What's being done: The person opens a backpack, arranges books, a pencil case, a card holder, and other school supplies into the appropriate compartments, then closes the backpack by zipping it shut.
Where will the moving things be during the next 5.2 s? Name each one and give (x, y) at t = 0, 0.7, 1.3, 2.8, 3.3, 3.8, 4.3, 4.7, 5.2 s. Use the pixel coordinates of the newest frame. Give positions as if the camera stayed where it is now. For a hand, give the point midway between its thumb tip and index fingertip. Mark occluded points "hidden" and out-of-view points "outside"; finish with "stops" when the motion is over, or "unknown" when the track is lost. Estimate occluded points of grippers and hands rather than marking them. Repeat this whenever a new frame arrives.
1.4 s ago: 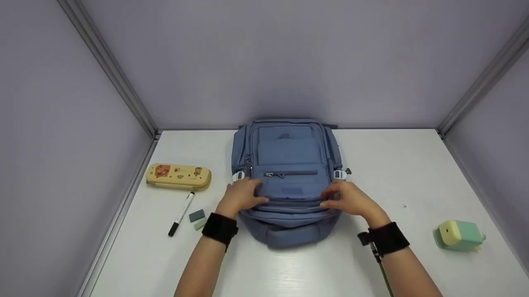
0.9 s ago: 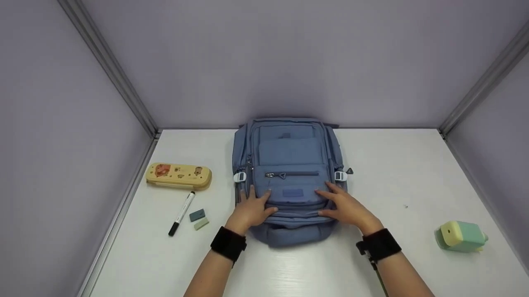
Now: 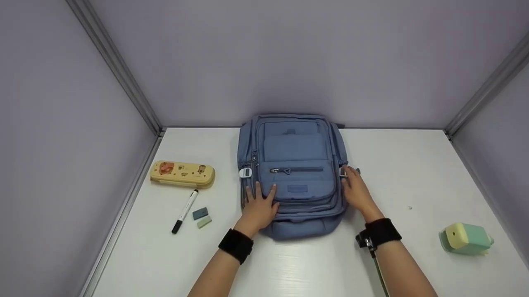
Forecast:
right hand: (342, 172) (350, 171) (351, 172) (355, 187) (358, 201) (357, 212) (354, 219) (344, 227) (333, 227)

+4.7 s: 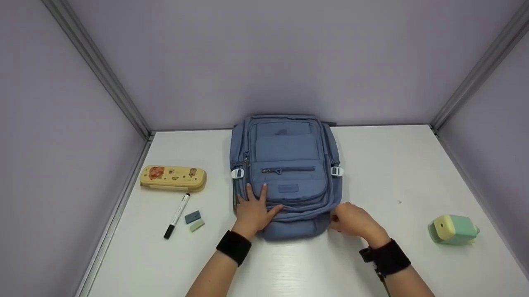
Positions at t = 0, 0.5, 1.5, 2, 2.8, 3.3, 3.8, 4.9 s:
left hand: (274, 192) (274, 192) (289, 209) (307, 220) (300, 225) (278, 224) (263, 226) (228, 211)
right hand: (336, 224) (325, 225) (313, 228) (301, 226) (313, 213) stops

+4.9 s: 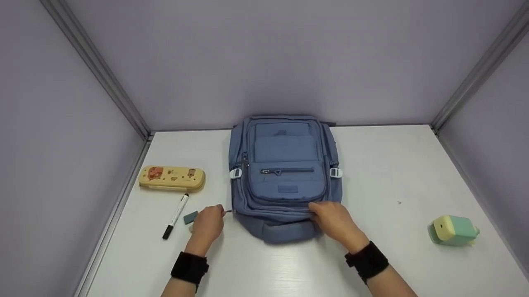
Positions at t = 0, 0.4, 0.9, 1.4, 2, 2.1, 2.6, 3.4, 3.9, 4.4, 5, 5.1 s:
left hand: (226, 212) (235, 213) (235, 211) (228, 199) (227, 181) (227, 179) (227, 174) (238, 163) (237, 165) (242, 169) (242, 186) (242, 189)
right hand: (313, 214) (292, 217) (292, 220) (296, 223) (295, 223) (296, 223) (295, 222) (296, 209) (299, 198) (298, 197) unknown

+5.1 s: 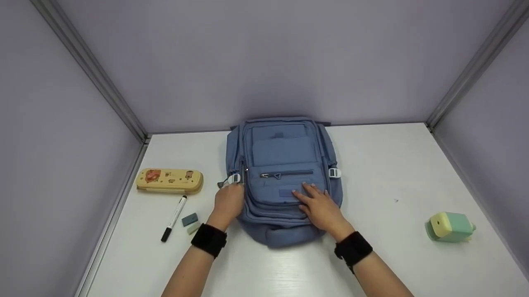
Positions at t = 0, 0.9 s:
left hand: (241, 190) (247, 212)

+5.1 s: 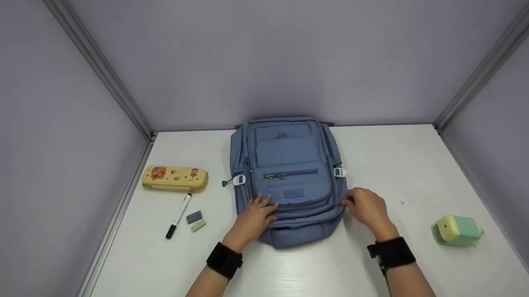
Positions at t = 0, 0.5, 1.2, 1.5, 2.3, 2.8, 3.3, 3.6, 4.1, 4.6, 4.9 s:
right hand: (343, 201) (342, 197) (341, 193) (341, 191) (339, 180) (340, 180) (339, 186) (341, 184) (339, 166) (337, 159) (337, 155)

